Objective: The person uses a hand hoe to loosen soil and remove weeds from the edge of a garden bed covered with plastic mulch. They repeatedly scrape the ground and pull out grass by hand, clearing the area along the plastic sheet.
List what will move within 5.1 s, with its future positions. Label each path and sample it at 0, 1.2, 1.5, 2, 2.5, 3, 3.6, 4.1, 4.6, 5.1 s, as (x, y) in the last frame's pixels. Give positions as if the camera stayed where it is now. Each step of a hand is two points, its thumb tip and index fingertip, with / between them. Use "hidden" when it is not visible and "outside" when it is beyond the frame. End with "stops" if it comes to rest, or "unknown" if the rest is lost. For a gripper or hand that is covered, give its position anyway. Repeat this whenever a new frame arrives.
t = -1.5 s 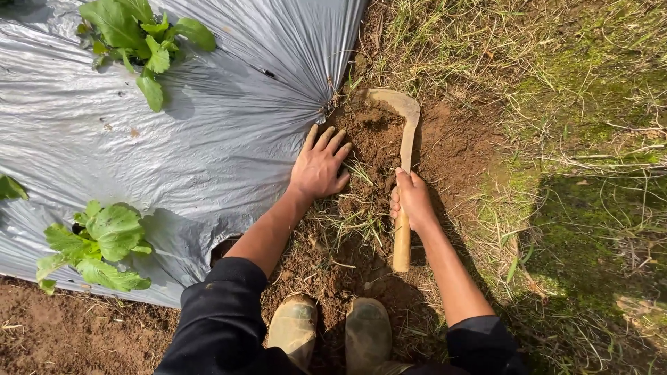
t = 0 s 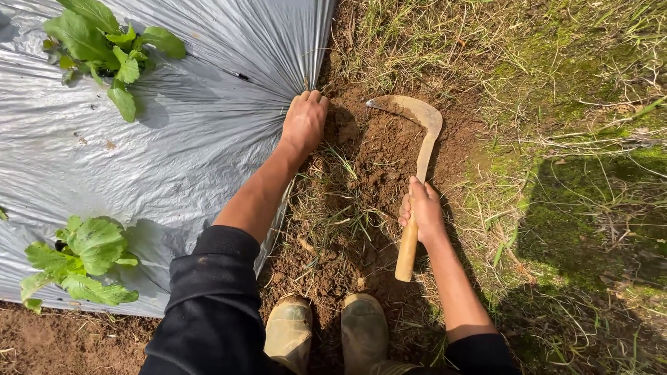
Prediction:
curved hand hoe with wooden handle: (423, 165) (417, 156) (413, 153) (400, 164) (423, 170) (443, 167) (443, 169) (396, 195) (442, 160) (432, 134)
clump of loose grass and weeds: (339, 210) (339, 210) (339, 210) (339, 210) (339, 210) (363, 193) (368, 178) (368, 179) (359, 192) (348, 185)
left hand: (321, 114)/(321, 113) (276, 134)/(285, 115) (268, 132)/(273, 114) (285, 136)/(287, 121) (354, 225)/(320, 178) (375, 196)/(371, 151) (329, 199)/(368, 210) (364, 202)/(370, 145) (370, 171)/(370, 151) (328, 136)/(331, 107)
right hand: (413, 178)/(408, 190) (401, 177)/(389, 187) (402, 171)/(406, 185) (388, 184)/(391, 197) (416, 189)/(412, 196) (430, 183)/(426, 200) (433, 181)/(427, 197) (389, 206)/(384, 213) (429, 172)/(419, 179) (418, 148)/(410, 156)

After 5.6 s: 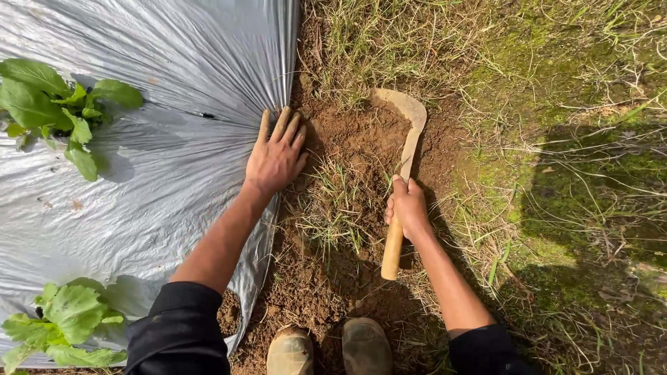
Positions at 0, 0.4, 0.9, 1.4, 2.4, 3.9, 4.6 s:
curved hand hoe with wooden handle: (407, 160) (407, 164) (404, 161) (405, 162) (424, 156) (391, 147) (390, 152)
right hand: (397, 178)/(391, 184) (398, 182)/(392, 188) (397, 178)/(391, 183) (396, 180)/(390, 188) (409, 174)/(402, 180) (381, 165)/(379, 170) (383, 170)/(378, 175)

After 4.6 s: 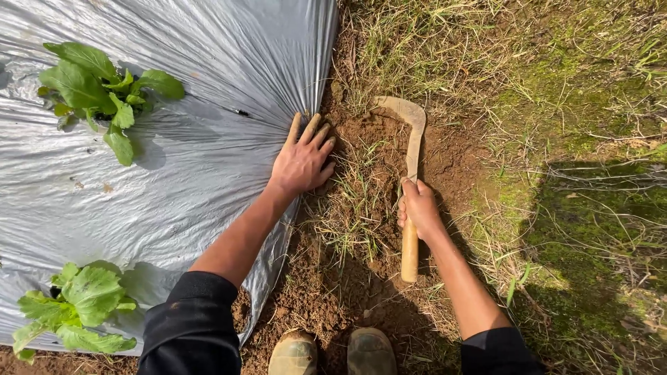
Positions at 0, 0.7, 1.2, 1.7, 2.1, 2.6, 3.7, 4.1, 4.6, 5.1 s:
curved hand hoe with wooden handle: (413, 165) (417, 158) (423, 167) (424, 157) (413, 201) (411, 213) (450, 195) (476, 171) (512, 133) (442, 177)
clump of loose grass and weeds: (352, 208) (352, 208) (352, 208) (352, 208) (352, 208) (364, 212) (374, 188) stops
left hand: (334, 167)/(334, 142) (334, 167)/(333, 141) (334, 166)/(334, 139) (334, 165)/(334, 135) (345, 165)/(340, 125) (357, 172)/(354, 154) (356, 159)/(354, 134) (310, 154)/(322, 117) (308, 154)/(321, 119) (305, 148)/(318, 114)
right hand: (405, 181)/(399, 187) (406, 173)/(402, 179) (415, 183)/(409, 188) (414, 172)/(408, 176) (411, 217)/(405, 222) (405, 229)/(401, 238) (423, 203)/(421, 202) (451, 170)/(446, 173) (481, 136)/(474, 139) (419, 173)/(421, 185)

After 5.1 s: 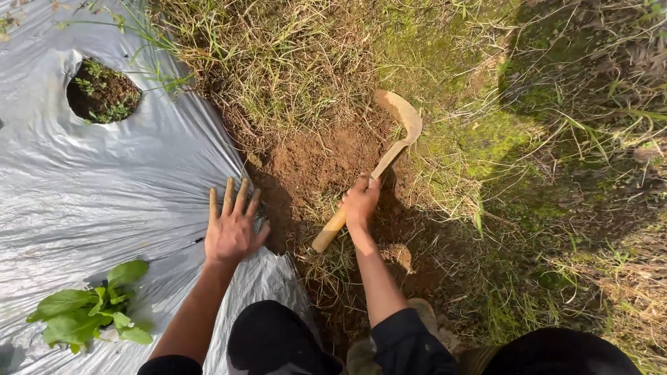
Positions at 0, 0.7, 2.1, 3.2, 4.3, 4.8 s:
curved hand hoe with wooden handle: (384, 165) (392, 170) (365, 171) (381, 160) (376, 174) (379, 166)
right hand: (364, 177)/(373, 178) (371, 184)/(370, 182) (352, 180)/(345, 183) (365, 171)/(361, 172) (361, 189)/(357, 193) (365, 180)/(363, 185)

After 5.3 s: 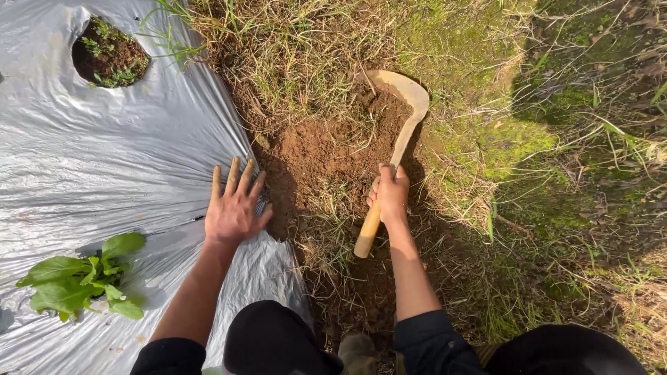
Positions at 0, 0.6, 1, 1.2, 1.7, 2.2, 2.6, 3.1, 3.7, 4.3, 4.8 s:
curved hand hoe with wooden handle: (399, 149) (373, 184) (422, 164) (424, 172) (408, 195) (420, 144) (418, 148) (379, 160) (389, 155) (422, 146) (405, 159)
left hand: (271, 207)/(264, 173) (271, 206)/(264, 172) (271, 206)/(263, 173) (271, 208)/(264, 173) (271, 206)/(264, 173) (272, 205)/(265, 174) (272, 206)/(264, 173) (271, 206)/(265, 173) (272, 206)/(264, 173) (279, 208)/(266, 174) (343, 198)/(331, 171)
right hand: (382, 165)/(379, 168) (362, 197)/(361, 204) (399, 181)/(396, 180) (402, 188)/(403, 183) (385, 209)/(382, 212) (401, 163)/(404, 160) (396, 164)/(395, 162) (366, 174)/(364, 181) (375, 171)/(373, 179) (418, 160)/(422, 149) (397, 173)/(392, 181)

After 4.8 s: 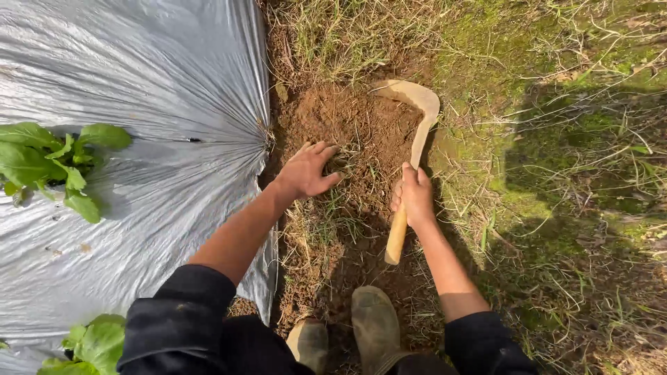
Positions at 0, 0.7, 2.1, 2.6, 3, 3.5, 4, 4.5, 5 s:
curved hand hoe with wooden handle: (417, 153) (403, 161) (368, 196) (412, 143) (403, 133) (401, 142) (399, 129) (401, 146) (409, 137)
left hand: (344, 175)/(338, 149) (346, 183)/(335, 155) (343, 130)/(326, 105) (359, 165)/(357, 156) (312, 149)/(305, 118) stops
right hand: (405, 165)/(397, 172) (393, 179)/(389, 179) (367, 212)/(366, 221) (400, 156)/(394, 166) (391, 147)/(385, 153) (390, 157)/(385, 164) (389, 141)/(383, 149) (393, 161)/(387, 169) (397, 152)/(392, 161)

